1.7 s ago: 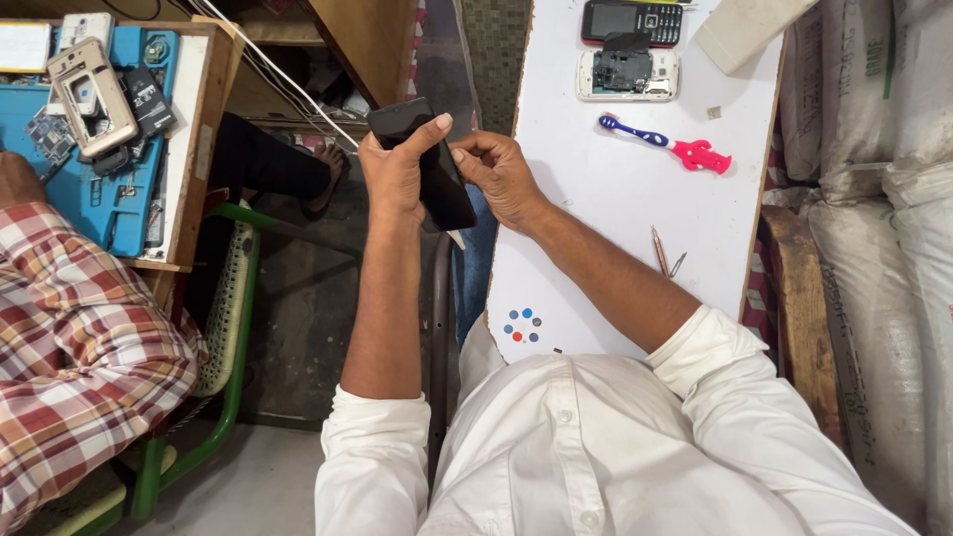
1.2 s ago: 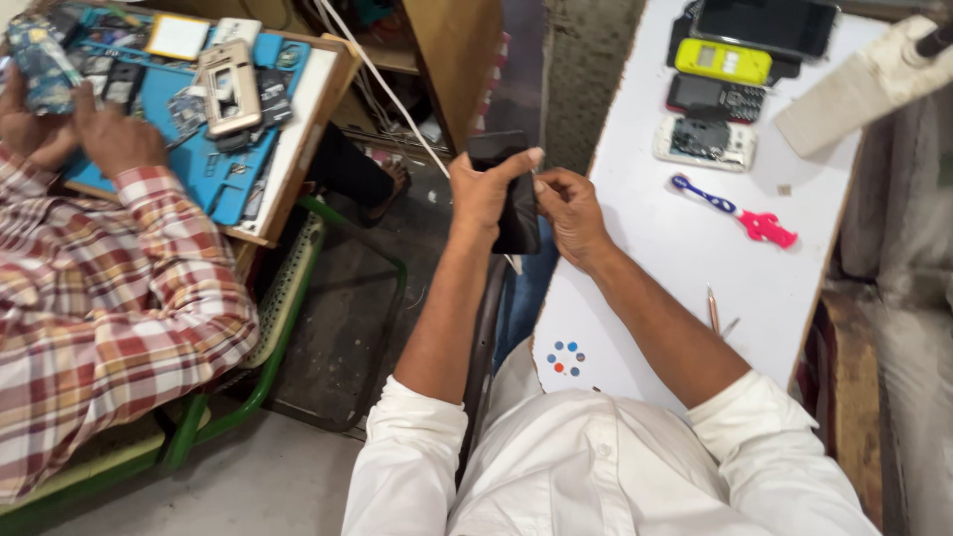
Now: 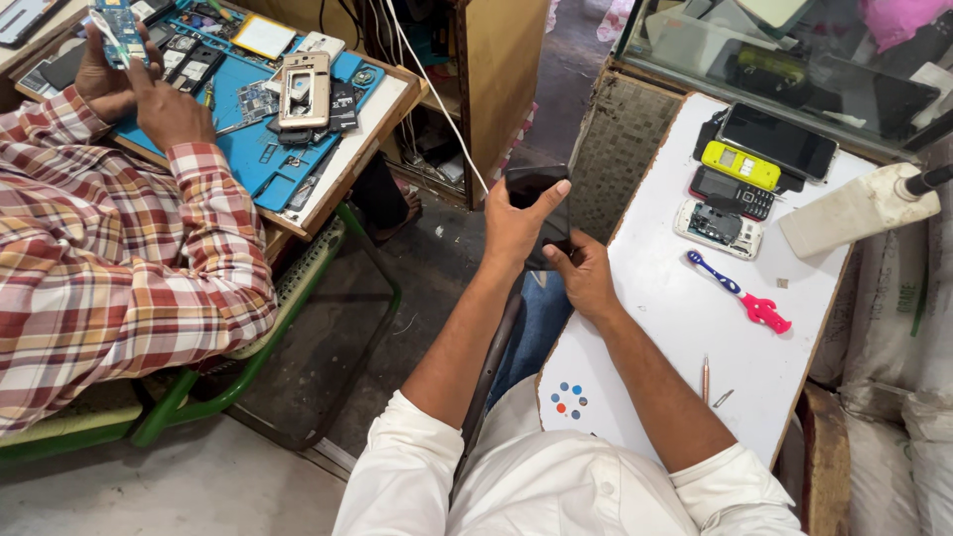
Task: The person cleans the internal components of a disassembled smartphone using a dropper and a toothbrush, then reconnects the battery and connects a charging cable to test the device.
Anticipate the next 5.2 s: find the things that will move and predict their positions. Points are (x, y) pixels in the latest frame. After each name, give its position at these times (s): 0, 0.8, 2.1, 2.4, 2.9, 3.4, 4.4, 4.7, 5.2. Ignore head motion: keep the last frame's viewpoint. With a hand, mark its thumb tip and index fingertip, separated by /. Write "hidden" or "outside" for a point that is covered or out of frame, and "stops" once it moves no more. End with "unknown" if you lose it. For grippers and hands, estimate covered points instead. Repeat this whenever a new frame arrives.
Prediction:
black smartphone with open back: (539, 216) (647, 272) (640, 304) stops
left hand: (567, 186)/(555, 179) (630, 276)/(649, 270) (627, 331)/(651, 285) (642, 340)/(658, 299) (641, 338)/(654, 300) (642, 338)/(653, 299) (635, 334)/(641, 292) (636, 335)/(644, 291) (549, 343)/(534, 294)
right hand: (544, 248)/(544, 245) (691, 282)/(688, 252) (666, 360)/(700, 303) (662, 354)/(677, 324) (660, 350)/(674, 322) (660, 352)/(677, 322) (618, 492)/(597, 448) (642, 454)/(629, 404) (657, 357)/(669, 322)

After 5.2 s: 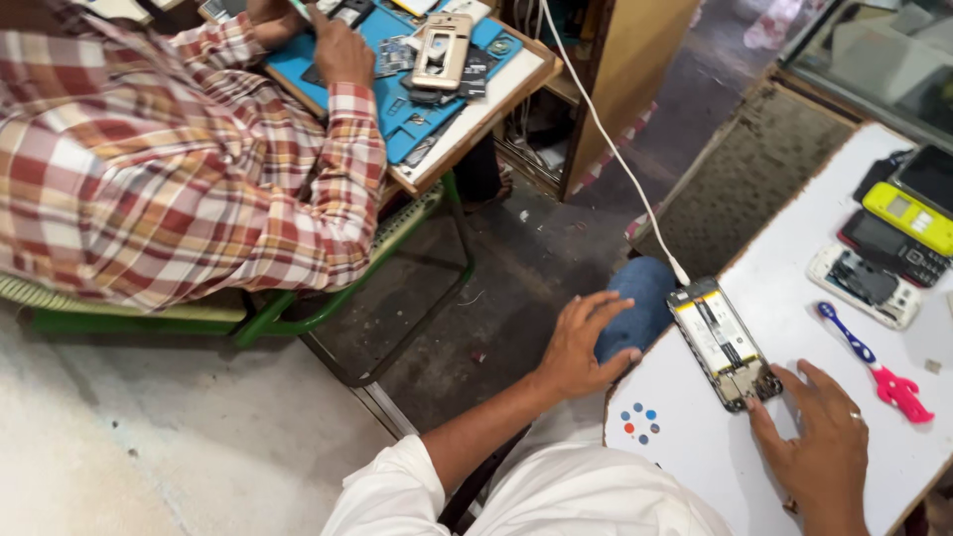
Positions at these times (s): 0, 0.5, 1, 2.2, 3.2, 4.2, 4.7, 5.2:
left hand: (635, 359)/(630, 306) (643, 392)/(645, 341) (637, 391)/(642, 344) (638, 377)/(641, 331) (641, 369)/(649, 326) (633, 368)/(638, 322) stops
right hand: (752, 403)/(776, 370) (756, 403)/(778, 383) (758, 393)/(790, 376) (760, 382)/(793, 359) (758, 382)/(795, 360) (752, 374)/(784, 350) stops

